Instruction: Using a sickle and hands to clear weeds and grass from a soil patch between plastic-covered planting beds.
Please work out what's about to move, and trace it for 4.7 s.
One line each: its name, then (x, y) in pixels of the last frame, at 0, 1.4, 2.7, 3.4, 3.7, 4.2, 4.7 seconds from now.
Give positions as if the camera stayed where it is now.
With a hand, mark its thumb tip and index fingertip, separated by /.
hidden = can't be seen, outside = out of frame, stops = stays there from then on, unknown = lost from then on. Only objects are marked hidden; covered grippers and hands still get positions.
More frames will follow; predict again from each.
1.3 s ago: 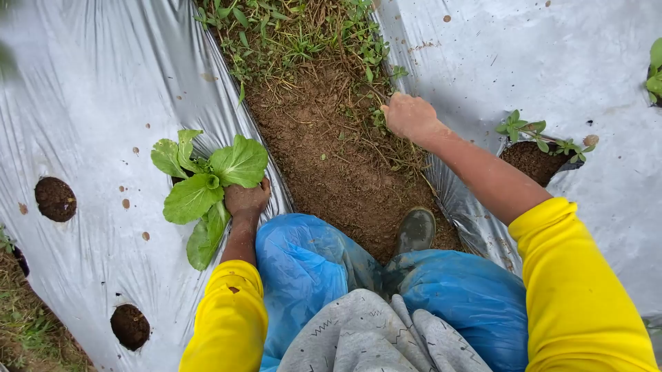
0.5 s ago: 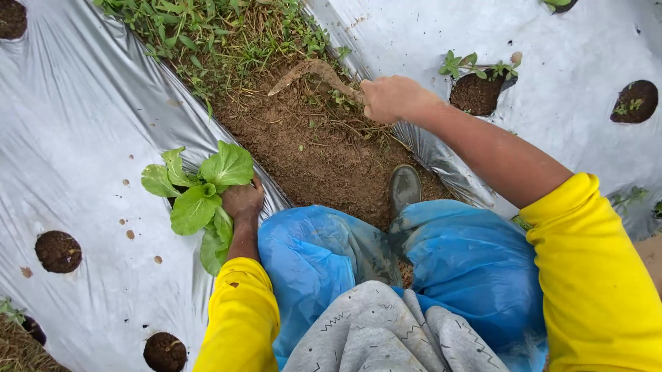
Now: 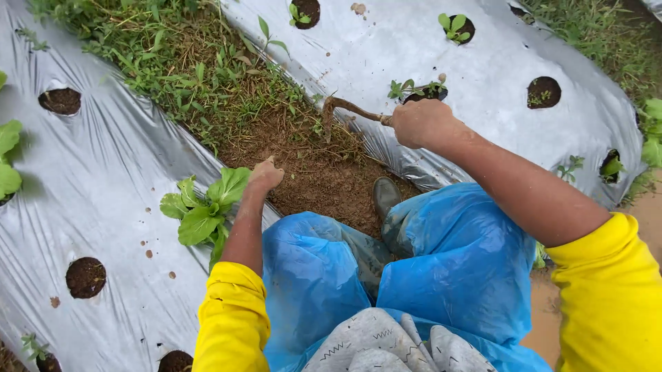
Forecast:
sickle with wooden handle: (364, 113) (367, 154) (363, 145) (362, 141) (362, 140) stops
left hand: (281, 170)/(273, 160) (343, 155)/(341, 151) (336, 148)/(332, 144) (328, 144)/(322, 138) (327, 144)/(319, 138) (325, 141)/(316, 137) (324, 141)/(313, 137)
right hand: (406, 129)/(408, 121) (415, 146)/(415, 150) (416, 138)/(419, 144) (422, 142)/(422, 145) stops

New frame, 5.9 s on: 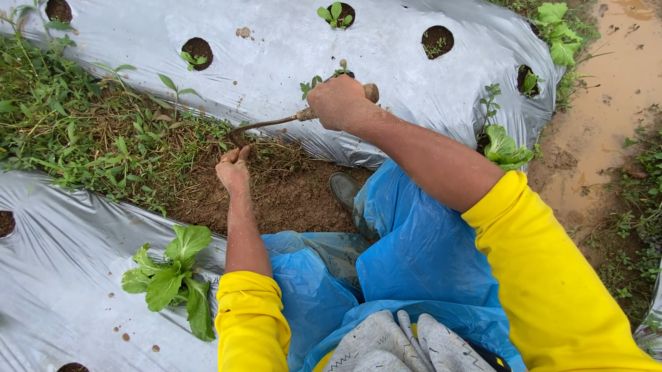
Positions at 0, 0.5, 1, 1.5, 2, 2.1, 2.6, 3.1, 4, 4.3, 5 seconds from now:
sickle with wooden handle: (275, 122) (273, 118) (267, 103) (276, 118) (283, 132) (283, 133) (280, 134) (286, 141) (287, 135) (289, 134) (284, 128)
left hand: (250, 148)/(243, 150) (250, 148)/(242, 151) (249, 153)/(243, 147) (214, 143)/(195, 127) (238, 139)/(228, 117) (242, 137)/(235, 115) (260, 139)/(253, 116) (257, 139)/(250, 116) (265, 132)/(260, 110) (252, 135)/(249, 110) (228, 135)/(222, 113)
right hand: (330, 108)/(333, 114) (327, 107)/(331, 110) (328, 100)/(331, 104) (329, 102)/(334, 105) (328, 110)/(332, 113) (329, 110)/(331, 114) (324, 114)/(327, 116) (319, 116)/(322, 119) (329, 126)/(332, 115) (335, 110)/(336, 111) (343, 111)/(338, 108)

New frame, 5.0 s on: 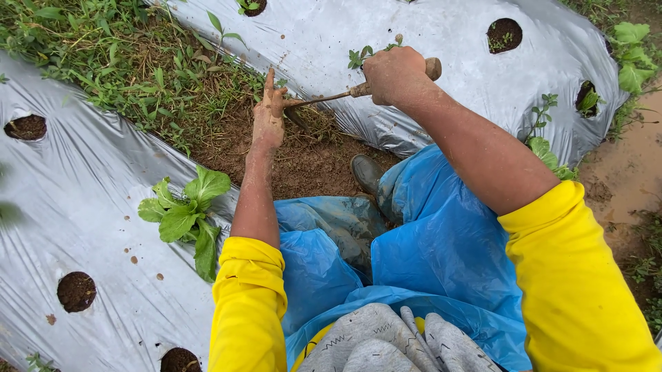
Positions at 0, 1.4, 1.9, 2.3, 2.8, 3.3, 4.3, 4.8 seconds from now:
sickle with wooden handle: (328, 98) (321, 84) (318, 75) (312, 97) (316, 97) (327, 89) (322, 90) (320, 82)
left hand: (275, 91)/(271, 69) (238, 94)/(248, 82) (230, 100)/(250, 111) (237, 99)/(259, 111) (235, 99)/(261, 116) (237, 96)/(255, 100) (284, 104)/(271, 92) (279, 111)/(266, 102)
right hand: (392, 92)/(388, 88) (384, 87)/(387, 80) (374, 81)/(382, 72) (363, 88)/(374, 80) (374, 79)/(375, 75) (383, 80)/(390, 71) (380, 93)/(383, 85) (377, 89)/(383, 83)

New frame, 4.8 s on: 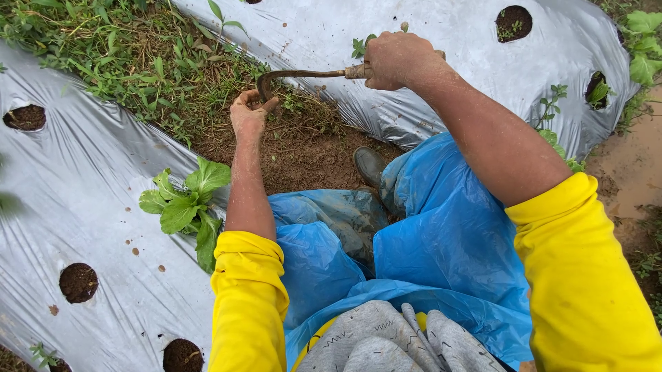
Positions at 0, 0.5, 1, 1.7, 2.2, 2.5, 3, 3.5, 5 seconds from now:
sickle with wooden handle: (318, 73) (318, 60) (317, 45) (296, 31) (319, 20) (329, 33) (328, 104) (331, 132) (332, 137)
clump of weeds and grass: hidden hidden hidden hidden hidden hidden (312, 121) (312, 126) (301, 139)
left hand: (277, 103)/(263, 94) (276, 106)/(259, 101) (283, 117)/(274, 103) (289, 128)/(309, 101) (303, 118)/(314, 113) (306, 116)/(309, 121) (302, 114)/(305, 117) (301, 118)/(301, 121) (285, 127)/(285, 128)
right hand: (376, 80)/(383, 74) (375, 75)/(380, 65) (370, 69)/(370, 63) (314, 76)/(322, 69) (318, 66)/(314, 67) (324, 79)/(321, 81) (321, 136)/(335, 136) (328, 162)/(341, 162) (330, 166)/(340, 167)

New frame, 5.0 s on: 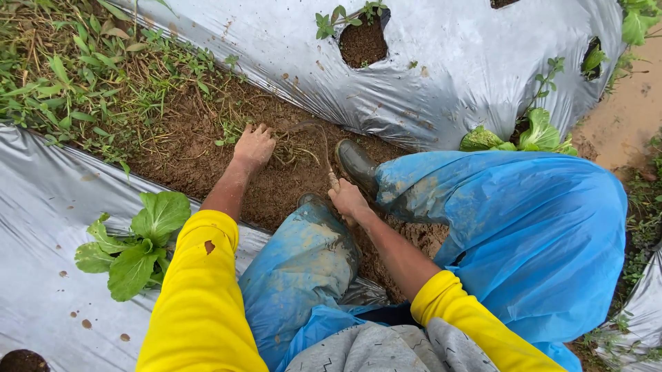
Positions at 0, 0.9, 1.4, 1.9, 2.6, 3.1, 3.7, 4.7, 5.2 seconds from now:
sickle with wooden handle: (327, 153) (321, 143) (323, 146) (309, 162) (306, 175) (316, 140) (316, 133) (309, 135) (304, 132)
clump of weeds and grass: (289, 154) (284, 175) (268, 183) (268, 144) (240, 125) (251, 178) (264, 169) stops
left hand: (268, 145)/(268, 144) (260, 170)/(279, 151) (239, 181)/(247, 175) (249, 157)/(249, 136) (221, 145)/(221, 124) (259, 162)/(242, 134) (253, 120)/(255, 112) (194, 143)/(196, 141) (215, 157)/(222, 135)
right hand: (331, 189)/(339, 184) (326, 181)/(339, 172) (325, 186)/(339, 175) (327, 195)/(337, 184) (326, 225)/(330, 223) (322, 179)/(338, 169) (323, 170)/(336, 166) (318, 176)/(330, 168) (318, 179)/(326, 167)

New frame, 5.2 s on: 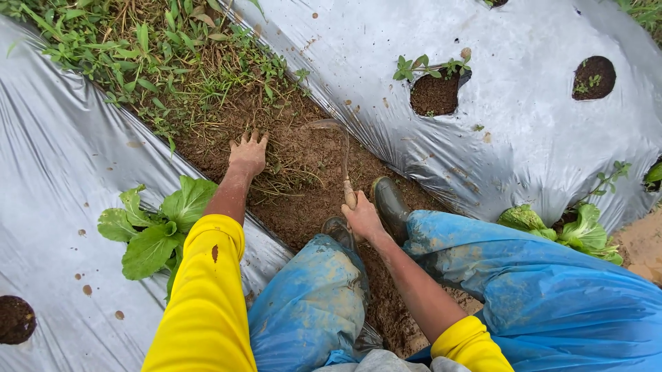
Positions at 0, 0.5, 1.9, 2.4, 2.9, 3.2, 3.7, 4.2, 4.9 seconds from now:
sickle with wooden handle: (345, 155) (346, 143) (428, 148) (433, 144) (433, 149) (427, 145) (426, 144) (425, 141) (422, 137)
left hand: (253, 154)/(266, 136) (275, 118)/(282, 88) (417, 156)/(419, 132) (430, 153)/(432, 143) (434, 150)/(431, 149) (427, 149)/(426, 146) (417, 146)/(416, 144) (410, 143)/(411, 141) (404, 138)/(405, 137)
right hand: (347, 205)/(356, 195) (368, 181)/(374, 169) (489, 171)/(481, 157) (475, 159)/(471, 150) (472, 162)/(470, 155) (467, 158)/(465, 153) (469, 159)/(464, 152) stops

